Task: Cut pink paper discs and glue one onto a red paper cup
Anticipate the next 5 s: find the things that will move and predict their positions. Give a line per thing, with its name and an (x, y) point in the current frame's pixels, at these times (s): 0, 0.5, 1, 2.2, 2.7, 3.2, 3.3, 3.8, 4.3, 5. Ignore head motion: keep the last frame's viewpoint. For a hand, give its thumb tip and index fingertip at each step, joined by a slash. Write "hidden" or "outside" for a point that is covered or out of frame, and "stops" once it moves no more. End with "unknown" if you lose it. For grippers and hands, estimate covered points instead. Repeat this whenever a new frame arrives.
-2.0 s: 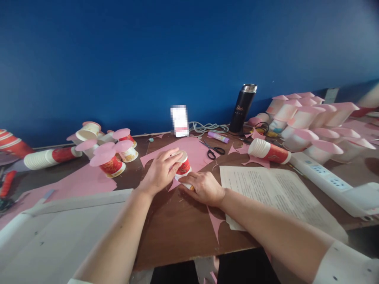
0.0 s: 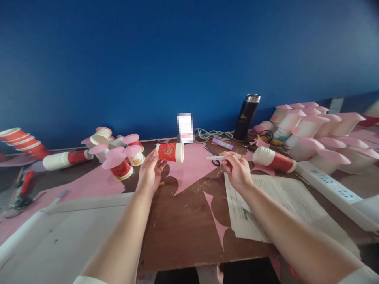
red paper cup: (170, 152) (147, 139) (157, 144) (153, 144) stops
white marker pen: (220, 158) (217, 140) (208, 144) (200, 151) (191, 161) (188, 163) (188, 163) (187, 163) (185, 162) (162, 155)
orange marker cap: (161, 185) (161, 185) (161, 185) (162, 185) (169, 170) (172, 170) (172, 170) (173, 169) (173, 168) hidden
left hand: (157, 152)/(160, 147) (140, 151)/(140, 150) (159, 157)/(150, 154) (162, 185)/(159, 185) (172, 171)/(173, 169) (174, 172)/(175, 170) (175, 171)/(176, 170) (176, 170)/(178, 168) (177, 169)/(177, 169) (157, 160)/(159, 157)
right hand: (225, 153)/(221, 155) (214, 139)/(212, 135) (210, 143)/(209, 142) (205, 149)/(201, 149) (193, 159)/(191, 166) (188, 164)/(186, 167) (189, 162)/(187, 167) (187, 161)/(186, 169) (186, 161)/(185, 168) (220, 153)/(219, 150)

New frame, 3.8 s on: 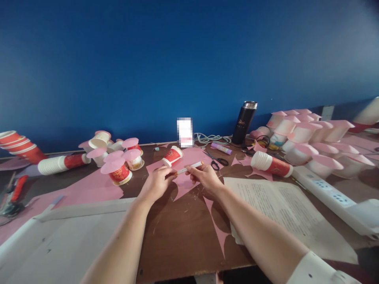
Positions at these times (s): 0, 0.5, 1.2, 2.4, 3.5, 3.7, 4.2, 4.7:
white marker pen: (188, 168) (184, 168) (160, 160) (153, 161) stops
orange marker cap: (174, 174) (172, 173) hidden (142, 169) stops
pink paper sheet with cutouts: (187, 163) (187, 163) (187, 163) (187, 163) (182, 170) (182, 171) (175, 152) (166, 137)
black-handled scissors: (216, 162) (216, 162) (213, 162) (213, 162) (221, 151) (224, 151) (224, 153) (219, 154)
left hand: (176, 175)/(178, 173) (177, 174)/(177, 173) (157, 164)/(158, 161) (173, 172)/(162, 168) (173, 179)/(167, 177) (173, 179)/(169, 177) (170, 166)/(165, 160) (155, 158)/(148, 156)
right hand: (187, 166)/(186, 173) (186, 166)/(185, 172) (219, 158)/(218, 155) (215, 165)/(217, 163) (217, 154)/(220, 150) (218, 154)/(224, 151) (220, 152)/(222, 150) (218, 147)/(217, 151)

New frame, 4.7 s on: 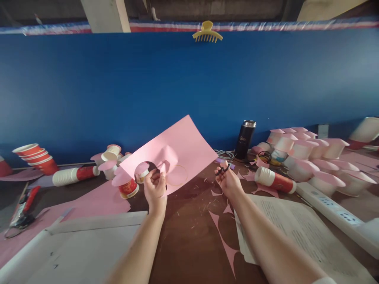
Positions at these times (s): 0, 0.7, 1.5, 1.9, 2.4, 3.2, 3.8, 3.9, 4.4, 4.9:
white marker pen: (165, 175) (165, 175) (165, 175) (171, 171) (184, 172) (211, 174) (209, 173) (209, 173) (208, 173) (217, 165)
orange marker cap: (160, 182) (160, 182) (160, 182) hidden hidden (199, 180) (199, 180) (198, 180) (198, 182) (187, 181)
pink paper sheet with cutouts: (178, 154) (198, 170) (205, 170) stops
black-handled scissors: (223, 169) (222, 171) (210, 171) (211, 181) (212, 181) (207, 180) stops
left hand: (164, 172)/(157, 169) (195, 188)/(189, 181) (178, 182)/(177, 190) (166, 166)/(166, 169) unknown
right hand: (222, 162)/(221, 166) (216, 166)/(219, 168) (212, 175)/(213, 169) (213, 184)/(213, 183) (213, 186)/(211, 186) (208, 171)/(203, 177) (204, 173)/(200, 182) (203, 173)/(200, 182) (202, 174)/(202, 183) (216, 163)/(215, 169)

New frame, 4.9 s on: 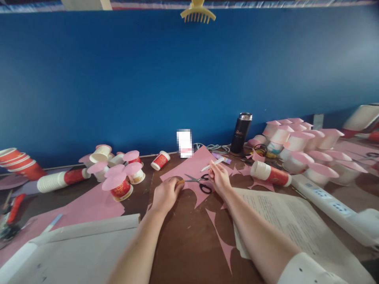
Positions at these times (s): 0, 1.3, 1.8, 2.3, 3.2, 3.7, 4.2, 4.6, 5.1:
red paper cup: (160, 161) (183, 169) (195, 163) (177, 164) (197, 170) (177, 165) (180, 166) stops
white marker pen: (212, 165) (212, 168) (213, 170) (203, 174) (212, 170) (213, 169) (200, 183) stops
left hand: (182, 184)/(180, 184) (180, 175)/(171, 163) (181, 173)/(184, 175) (173, 172)/(174, 172) (189, 178)/(192, 177) (178, 175)/(178, 173) (180, 177)/(181, 174) (182, 177)/(182, 176) (183, 178)/(183, 177)
right hand: (212, 161)/(211, 167) (208, 167)/(205, 163) (205, 168)/(205, 166) (197, 173)/(195, 166) (205, 167)/(205, 162) (207, 168)/(207, 160) (194, 180)/(190, 173) (192, 181)/(190, 176) (192, 181)/(189, 177)

